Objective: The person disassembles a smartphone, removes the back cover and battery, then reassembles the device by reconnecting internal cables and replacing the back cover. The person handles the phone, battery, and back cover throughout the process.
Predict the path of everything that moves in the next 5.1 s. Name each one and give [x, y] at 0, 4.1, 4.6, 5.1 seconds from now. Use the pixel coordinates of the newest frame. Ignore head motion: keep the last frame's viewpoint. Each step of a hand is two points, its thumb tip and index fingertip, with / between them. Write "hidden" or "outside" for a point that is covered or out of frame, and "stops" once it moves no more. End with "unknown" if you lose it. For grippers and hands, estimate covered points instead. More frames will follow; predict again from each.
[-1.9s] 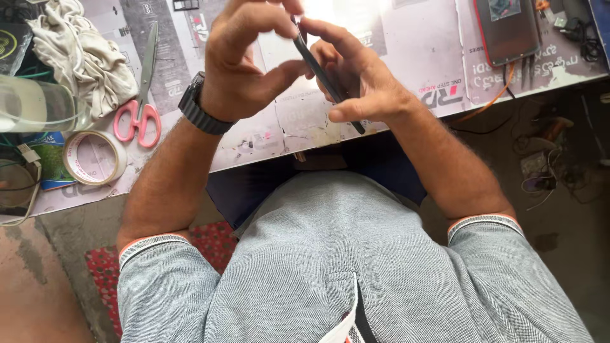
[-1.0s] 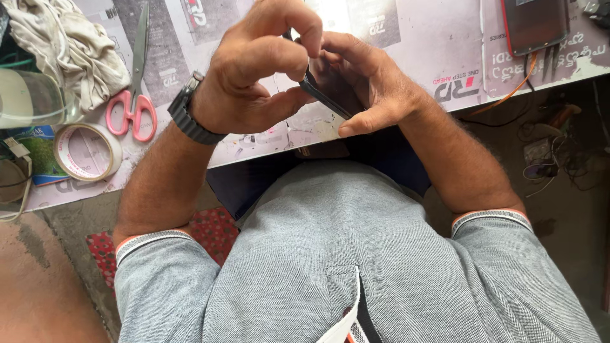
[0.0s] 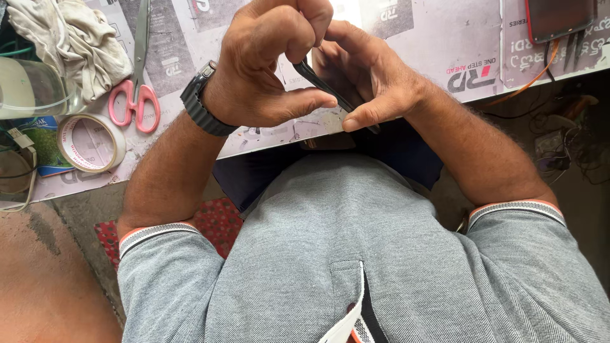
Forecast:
black smartphone: [334, 81] [324, 30] [294, 10] [345, 54]
dark phone back cover: [324, 89] hidden [273, 10] [329, 55]
left hand: [340, 112]/[290, 63] [316, 35]/[321, 39] [311, 62]/outside [338, 68]/[349, 8]

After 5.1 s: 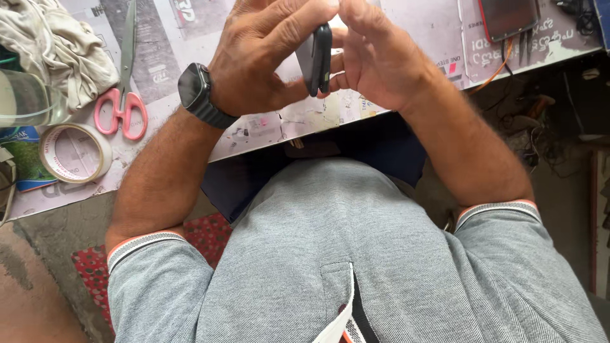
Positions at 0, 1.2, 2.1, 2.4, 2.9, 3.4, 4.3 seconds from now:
black smartphone: [323, 55] [309, 54] [298, 41] [297, 41] [296, 41] [289, 34] [295, 37]
left hand: [318, 70]/[324, 11] [293, 54]/[298, 18] [271, 31]/[279, 13] [270, 32]/[282, 7] [270, 31]/[280, 14] [259, 14]/outside [270, 22]/[271, 15]
right hand: [357, 8]/[312, 15] [315, 95]/[305, 28] [296, 89]/outside [295, 88]/outside [294, 87]/outside [295, 88]/outside [292, 84]/outside

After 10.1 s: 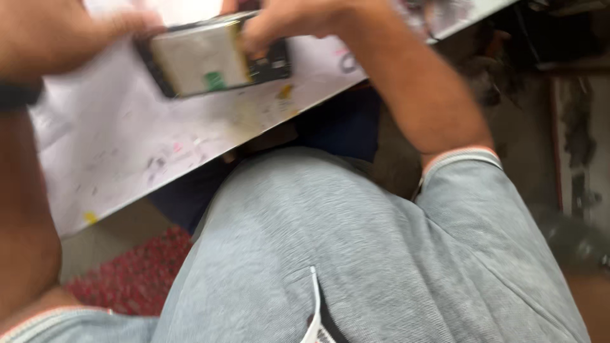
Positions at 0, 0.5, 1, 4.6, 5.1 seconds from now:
black smartphone: [214, 55] [174, 38] [187, 54] hidden hidden
smartphone body of the red phone: hidden hidden hidden [98, 23] [117, 28]
red phone back cover: hidden hidden outside [70, 47] [101, 20]
left hand: [182, 34]/[177, 15] [156, 49]/[162, 35] [179, 53]/[173, 36] unknown

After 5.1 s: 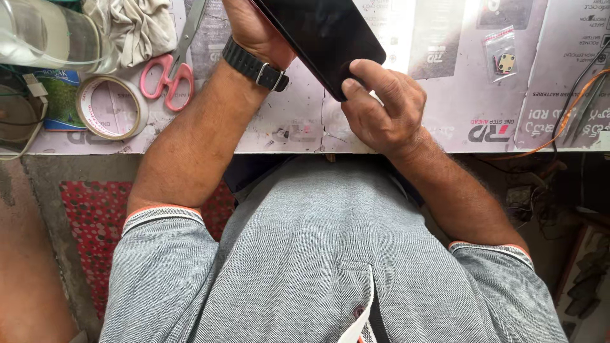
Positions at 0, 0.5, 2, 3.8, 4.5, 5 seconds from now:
smartphone body of the red phone: [322, 36] [338, 35] [316, 33] [311, 89] stops
red phone back cover: [338, 25] [375, 20] [430, 67] [397, 87] stops
small clear plastic bag with a part: [500, 53] [500, 53] [500, 53] hidden [362, 26] [359, 32]
right hand: [350, 82]/[349, 81] [394, 40]/[395, 7] [437, 94]/[433, 60] [467, 46]/[469, 59] [369, 36]/[376, 26] [367, 30]/[375, 18]

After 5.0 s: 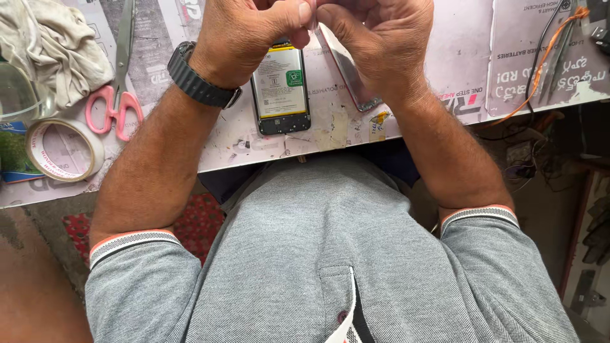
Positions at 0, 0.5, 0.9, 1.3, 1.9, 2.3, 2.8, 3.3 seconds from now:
left hand: [306, 11]/[310, 9] [306, 6]/[311, 10] [301, 5]/[301, 24] [299, 9]/[298, 29] [312, 12]/[309, 18] [303, 15]/[306, 26] [298, 18]/[300, 33] [308, 22]/[303, 29]
right hand: [323, 13]/outside [322, 15]/[329, 3] [310, 21]/[320, 7] [319, 11]/[320, 11] [316, 11]/[325, 6] [311, 21]/[324, 13] [313, 27]/[317, 20] [314, 19]/[322, 17]

